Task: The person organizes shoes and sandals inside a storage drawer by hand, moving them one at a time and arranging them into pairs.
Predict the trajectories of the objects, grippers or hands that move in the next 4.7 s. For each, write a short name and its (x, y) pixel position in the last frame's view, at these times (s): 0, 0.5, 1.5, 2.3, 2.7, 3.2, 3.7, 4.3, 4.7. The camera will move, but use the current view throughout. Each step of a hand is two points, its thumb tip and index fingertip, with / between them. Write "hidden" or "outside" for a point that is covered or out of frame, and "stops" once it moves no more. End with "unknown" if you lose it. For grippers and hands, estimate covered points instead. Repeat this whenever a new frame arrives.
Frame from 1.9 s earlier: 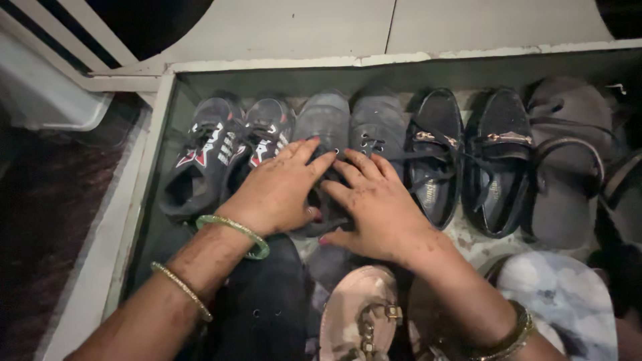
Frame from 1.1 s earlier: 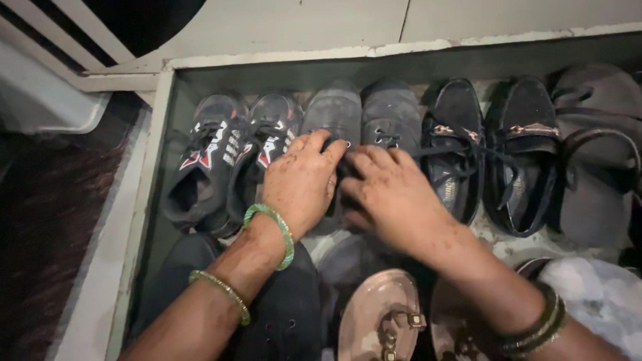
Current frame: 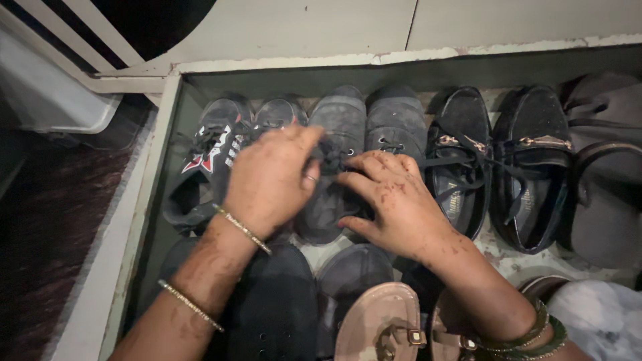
black sneaker with red-white logo: (267, 160) (270, 169) (269, 167) (269, 164) (271, 164) (271, 166) (271, 170) (282, 177) (282, 177)
pink sandal with gold buckle: (379, 333) (379, 333) (379, 333) (379, 333) (379, 333) (379, 333) (379, 333) (379, 333) (382, 354)
left hand: (320, 171)/(326, 132) (276, 157)/(263, 123) (291, 140)/(286, 120) (254, 167)/(276, 127) (253, 149)/(274, 131) (256, 152)/(274, 139) (260, 154)/(274, 138) (321, 203)/(340, 175) (379, 349)/(399, 283)
right hand: (345, 227)/(339, 178) (343, 227)/(340, 171) (343, 226)/(338, 175) (344, 224)/(339, 173) (344, 225)/(339, 174) (346, 226)/(341, 176) (350, 228)/(344, 180) outside/(377, 300) outside/(413, 312)

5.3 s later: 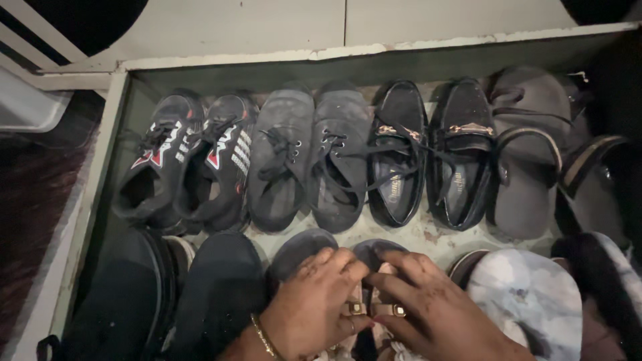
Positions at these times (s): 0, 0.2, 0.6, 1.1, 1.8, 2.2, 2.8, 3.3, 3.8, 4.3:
pink sandal with gold buckle: (333, 323) (333, 325) (328, 328) (332, 328) (331, 326) (327, 322) (322, 315) stops
pink sandal with gold buckle: (399, 323) (400, 325) (405, 326) (396, 324) (401, 323) (399, 318) (407, 308) stops
left hand: (368, 323)/(365, 272) (368, 328)/(364, 279) (364, 325)/(352, 284) (362, 328)/(357, 281) (361, 322)/(356, 272) (359, 331)/(364, 263) (371, 206)/(366, 145) (364, 160)/(360, 136) (362, 149)/(357, 131) (360, 146)/(358, 127)
right hand: (380, 320)/(371, 279) (386, 321)/(376, 282) (381, 321)/(381, 282) (378, 321)/(367, 275) (379, 324)/(378, 254) (382, 307)/(382, 234) (376, 180)/(401, 139) (377, 139)/(399, 112) (380, 143)/(391, 120) (386, 162)/(389, 121)

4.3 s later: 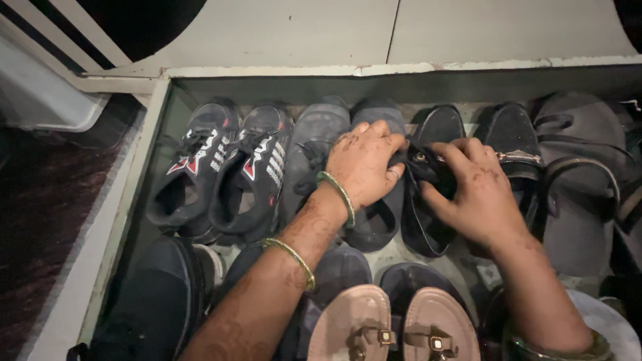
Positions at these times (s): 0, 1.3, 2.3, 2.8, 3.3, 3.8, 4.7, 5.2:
blue-white tie-dye flip-flop: (600, 333) (600, 333) (600, 333) (600, 333) (600, 333) (600, 333) outside outside
left hand: (400, 170)/(398, 151) (404, 167)/(396, 137) (424, 182)/(418, 140) (422, 176)/(419, 141) (426, 205)/(424, 140) (403, 315)/(411, 248) outside/(464, 313) outside/(499, 335)
right hand: (427, 190)/(433, 147) (458, 173)/(455, 143) (475, 162)/(494, 133) (484, 173)/(479, 146) (472, 250)/(480, 194) (490, 298)/(510, 239) outside/(520, 302) outside/(518, 298)

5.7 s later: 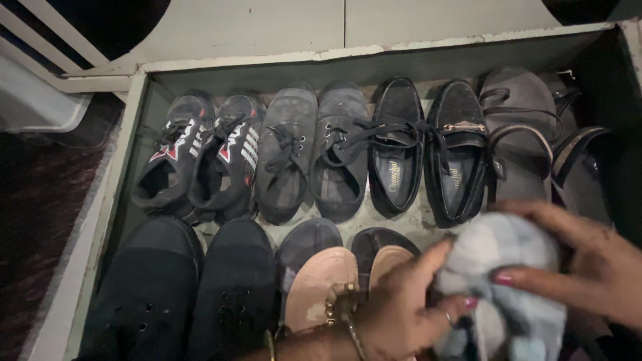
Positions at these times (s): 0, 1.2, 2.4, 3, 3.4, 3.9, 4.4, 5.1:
blue-white tie-dye flip-flop: (500, 306) (440, 226) (395, 180) stops
blue-white tie-dye flip-flop with bow: hidden (549, 211) (445, 176) (446, 177) (445, 176) (461, 168) stops
brown sandal with gold strap: (475, 315) (475, 315) (475, 315) (475, 315) (475, 315) (475, 315) (485, 315) (495, 314)
left hand: (475, 303)/(459, 237) (430, 179)/(403, 121) (399, 155)/(398, 105) (405, 153)/(402, 110) (406, 154)/(405, 106) (504, 282)/(500, 243) (476, 302)/(477, 261) (445, 295)/(453, 290)
right hand: (506, 284)/(492, 223) (526, 157)/(529, 84) (416, 143)/(439, 102) (412, 141)/(422, 100) (415, 144)/(425, 102) (515, 249)/(524, 192) (485, 284)/(492, 262) (484, 293)/(479, 261)

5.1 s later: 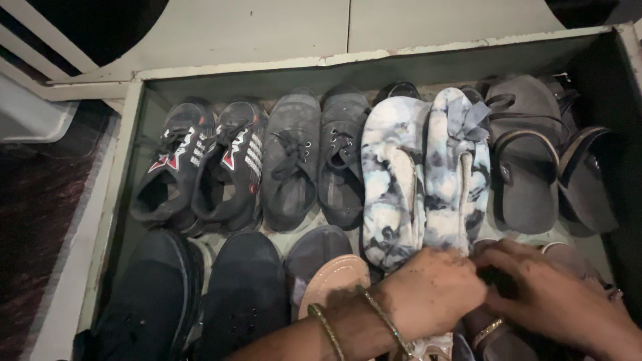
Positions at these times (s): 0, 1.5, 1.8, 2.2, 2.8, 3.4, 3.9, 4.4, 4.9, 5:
brown sandal with gold strap: (507, 326) (532, 328) (529, 334) (531, 341) (537, 338) (550, 343) (562, 349) (562, 353) (567, 357) (570, 349)
brown sandal with gold strap: (592, 286) (602, 330) (599, 336) (597, 348) (601, 352) outside outside outside outside outside
left hand: (452, 305)/(459, 300) (508, 316)/(497, 277) (509, 310)/(497, 282) (509, 309)/(501, 277) (515, 305)/(502, 273) (521, 307)/(510, 274) (516, 307)/(513, 269) (515, 304)/(501, 291) (548, 340)/(512, 308) (547, 334)/(513, 302)
right hand: (489, 301)/(482, 268) (559, 278)/(598, 220) (556, 299)/(583, 250) (559, 299)/(585, 253) (562, 297)/(590, 260) (570, 299)/(606, 267) (575, 297)/(610, 268) (593, 321)/(589, 285) (597, 330)/(640, 326) (610, 328)/outside

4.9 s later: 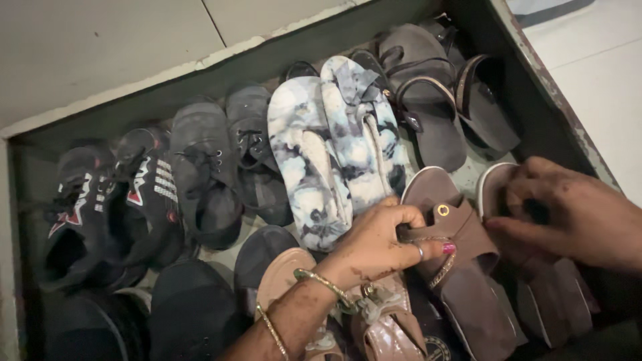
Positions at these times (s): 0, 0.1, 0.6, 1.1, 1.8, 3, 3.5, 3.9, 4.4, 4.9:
brown sandal with gold strap: (461, 263) (460, 254) (393, 170) (372, 140) (375, 143) (319, 141) (307, 142) stops
brown sandal with gold strap: (537, 256) (538, 244) (457, 161) (425, 132) (427, 133) (381, 131) stops
left hand: (446, 254)/(420, 238) (440, 250)/(416, 233) (378, 160)/(359, 153) (338, 96)/(322, 97) (367, 151)/(298, 89) (307, 124)/(271, 75) (294, 306)/(286, 235) (291, 355)/(299, 270) outside/(141, 349) outside
right hand: (491, 230)/(520, 214) (499, 225)/(526, 211) (442, 144)/(472, 129) (390, 83)/(412, 75) (408, 147)/(456, 60) (374, 228)/(379, 198) (370, 327)/(347, 255) (368, 318)/(340, 254) outside/(224, 325) outside

